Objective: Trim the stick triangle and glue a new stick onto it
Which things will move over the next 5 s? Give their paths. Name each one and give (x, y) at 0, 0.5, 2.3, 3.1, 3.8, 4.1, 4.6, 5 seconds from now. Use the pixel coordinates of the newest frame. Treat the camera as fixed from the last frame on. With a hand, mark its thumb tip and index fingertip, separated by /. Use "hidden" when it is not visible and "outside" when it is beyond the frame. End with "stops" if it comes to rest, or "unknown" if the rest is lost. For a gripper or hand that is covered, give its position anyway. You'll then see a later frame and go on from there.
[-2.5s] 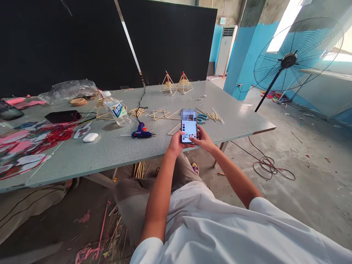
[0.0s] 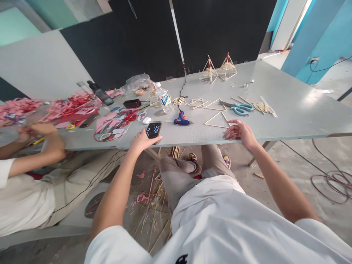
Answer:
left hand: (162, 137)/(148, 132) (157, 138)/(143, 127) (199, 194)/(198, 187) (207, 127)/(206, 125) (212, 132)/(209, 134) (213, 135)/(211, 136) (213, 135)/(210, 136) (203, 132)/(198, 140)
right hand: (235, 119)/(228, 123) (235, 120)/(228, 123) (239, 119)/(239, 118) (235, 106)/(234, 105) (237, 105)/(234, 104) (238, 102)/(237, 103) (190, 108)/(182, 105) (184, 113)/(178, 113)

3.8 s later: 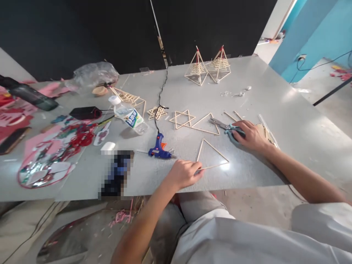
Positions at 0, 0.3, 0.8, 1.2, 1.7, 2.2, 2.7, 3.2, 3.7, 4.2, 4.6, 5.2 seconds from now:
blue hot glue gun: (159, 150) (159, 150) (159, 150) (160, 147) (138, 101) (170, 96) (182, 92) (188, 86) (183, 123) (177, 143) (178, 146) (176, 147)
wooden stick triangle: (210, 156) (209, 158) (208, 158) (207, 165) (206, 164) (206, 164) (198, 166) (143, 150) (142, 155) (134, 157) (148, 157) (155, 154)
left hand: (202, 169)/(198, 170) (204, 173)/(200, 172) (204, 175)/(199, 173) (190, 184)/(184, 195) (139, 199)/(143, 207) (189, 167)/(182, 169) (186, 163)/(184, 163) (149, 158)/(147, 158) (145, 164)/(148, 162) (146, 165)/(145, 164) (152, 166)/(151, 165) (155, 168)/(153, 164)
right hand: (234, 132)/(230, 127) (238, 134)/(235, 132) (173, 132)/(161, 127) (164, 133)/(157, 132) (157, 108)/(156, 104) (166, 102)/(175, 109) (172, 94)/(182, 104) (177, 90)/(187, 100) (173, 130)/(184, 131) (175, 143)/(181, 139) (174, 143)/(181, 141) (176, 144)/(177, 142)

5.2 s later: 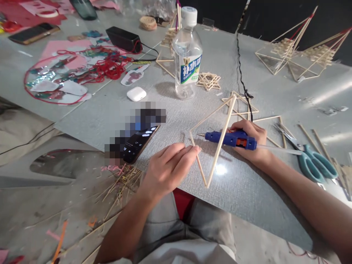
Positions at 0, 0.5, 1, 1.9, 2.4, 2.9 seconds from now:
blue hot glue gun: (231, 139) (234, 134) (240, 121) (232, 140) stops
wooden stick triangle: (212, 138) (164, 144) (176, 113) (188, 133) (193, 137) (196, 138)
left hand: (192, 153)/(198, 149) (170, 122)/(171, 116) (191, 107)/(189, 108) (200, 120)/(202, 120) (205, 123)/(203, 124) (203, 123)/(204, 125)
right hand: (227, 135)/(231, 133) (229, 132)/(235, 129) (232, 125)/(239, 123) (228, 136)/(230, 131) (227, 139)/(229, 133) (226, 139)/(228, 134)

